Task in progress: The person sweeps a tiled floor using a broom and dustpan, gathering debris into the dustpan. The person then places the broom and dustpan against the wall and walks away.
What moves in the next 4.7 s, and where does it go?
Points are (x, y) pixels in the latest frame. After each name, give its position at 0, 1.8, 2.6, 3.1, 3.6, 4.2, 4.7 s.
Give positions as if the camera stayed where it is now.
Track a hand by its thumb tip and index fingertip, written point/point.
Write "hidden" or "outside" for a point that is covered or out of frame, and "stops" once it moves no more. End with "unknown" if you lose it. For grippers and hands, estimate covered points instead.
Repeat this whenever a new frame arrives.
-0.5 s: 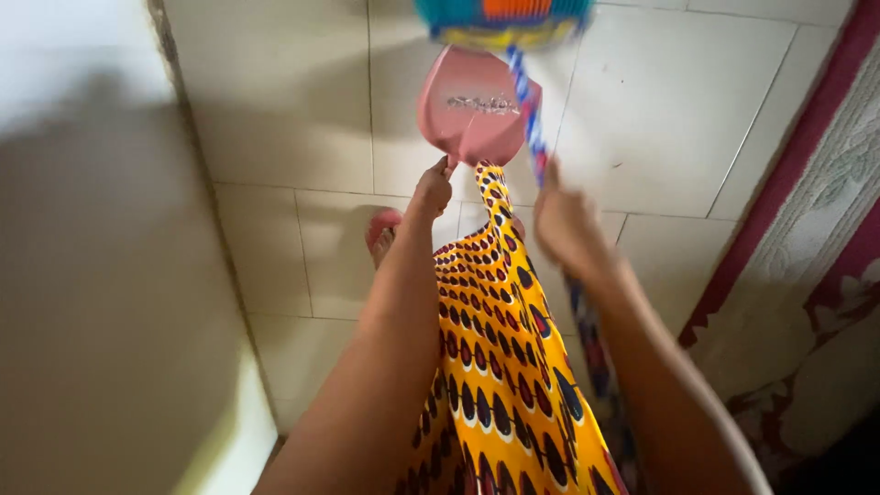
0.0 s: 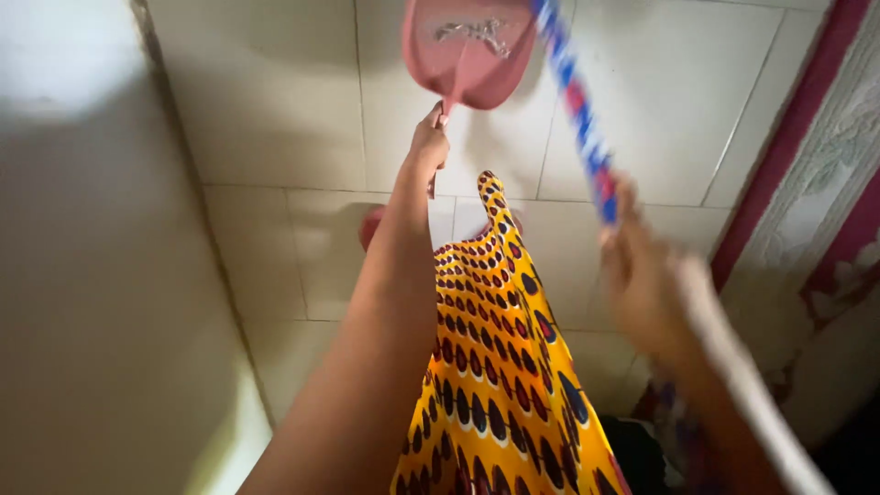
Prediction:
pink plastic dustpan: (467, 52) (461, 52) (432, 8) (358, 20) outside hidden hidden
broom with blue floral handle: (584, 131) (683, 170) (609, 74) (763, 72) hidden hidden hidden
left hand: (444, 120)/(447, 103) (436, 152)/(447, 102) (423, 71)/(435, 64) (361, 68)/(360, 43) outside unknown
right hand: (609, 234)/(625, 175) (614, 16)/(623, 44) (629, 168)/(650, 108) (765, 133)/(802, 73) unknown

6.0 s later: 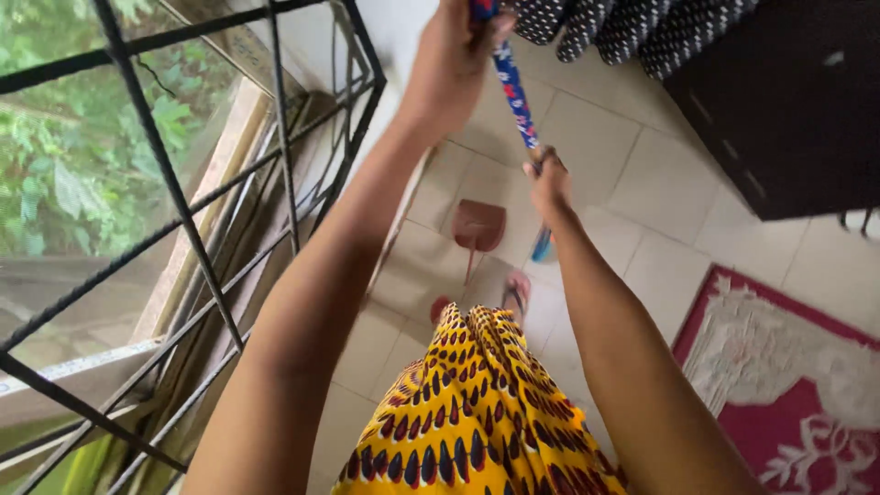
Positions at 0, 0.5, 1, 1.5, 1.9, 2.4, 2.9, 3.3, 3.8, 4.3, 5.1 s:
broom with blue floral handle: (524, 121) (453, 86) (482, 99) (482, 99) (482, 99) (482, 99) hidden hidden hidden hidden hidden
left hand: (508, 20)/(498, 17) (408, 27)/(393, 26) outside outside outside outside outside outside outside outside outside
right hand: (529, 165)/(539, 160) (467, 112)/(461, 97) outside outside outside outside outside outside outside outside outside

